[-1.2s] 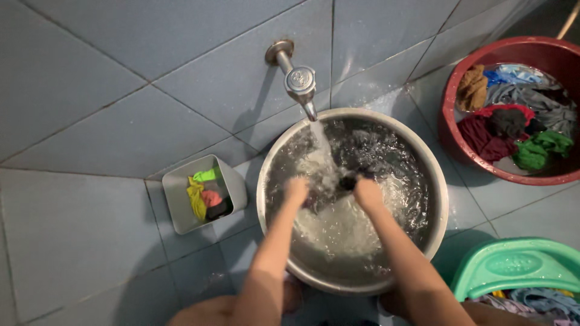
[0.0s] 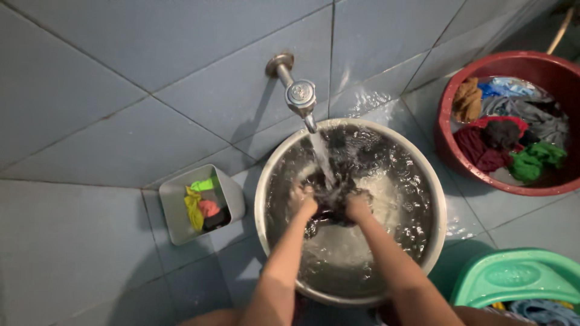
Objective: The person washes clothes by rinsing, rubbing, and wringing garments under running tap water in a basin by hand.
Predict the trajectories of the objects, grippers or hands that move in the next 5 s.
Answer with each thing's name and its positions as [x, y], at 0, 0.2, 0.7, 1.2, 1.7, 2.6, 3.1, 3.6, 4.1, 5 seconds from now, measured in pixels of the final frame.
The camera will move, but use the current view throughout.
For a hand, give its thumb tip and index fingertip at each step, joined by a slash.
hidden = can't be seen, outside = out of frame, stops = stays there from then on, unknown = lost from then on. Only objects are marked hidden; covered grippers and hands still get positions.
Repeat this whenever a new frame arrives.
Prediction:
black garment: [331, 205] [322, 198] [312, 179] [308, 152] [353, 172] [340, 239] [483, 145] [505, 150] stops
small dark gray garment: [357, 149] [357, 149] [357, 149] [357, 149] [357, 149] [357, 149] [343, 161] [330, 172] [340, 182] [348, 188]
left hand: [311, 200]/[312, 190] [293, 190]/[297, 177] [308, 147]/[317, 119] [275, 171]/[261, 149] [343, 182]/[347, 159] [338, 189]/[345, 186] [344, 163]/[343, 144] [306, 190]/[306, 189] [359, 179]/[351, 184] [362, 196]/[346, 193]
right hand: [345, 201]/[337, 198] [351, 179]/[350, 178] [319, 185]/[324, 143] [321, 151]/[320, 137] [358, 166]/[339, 161] [320, 291]/[313, 279] [515, 137]/[506, 138] [343, 185]/[344, 165] [335, 183]/[343, 184] [364, 187]/[351, 188]

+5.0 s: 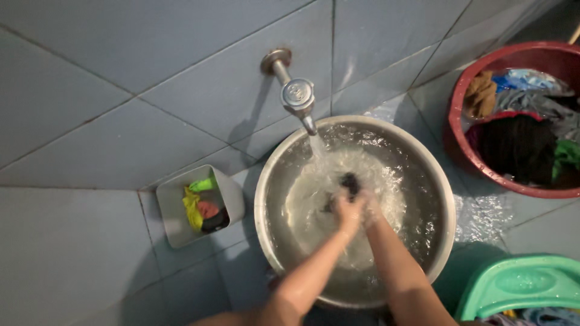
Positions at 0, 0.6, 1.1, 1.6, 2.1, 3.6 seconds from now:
small dark gray garment: [347, 187] [351, 194] [355, 208] [340, 195] [347, 205] [393, 277]
left hand: [363, 194]/[346, 191] [340, 185]/[319, 170] [389, 219]/[378, 219] [325, 189]/[311, 187] [347, 189]/[337, 183] [376, 229]/[383, 232]
right hand: [365, 184]/[352, 185] [370, 185]/[369, 186] [356, 187]/[344, 188] [348, 189]/[357, 186] [340, 202]/[343, 183] [347, 274]/[340, 270]

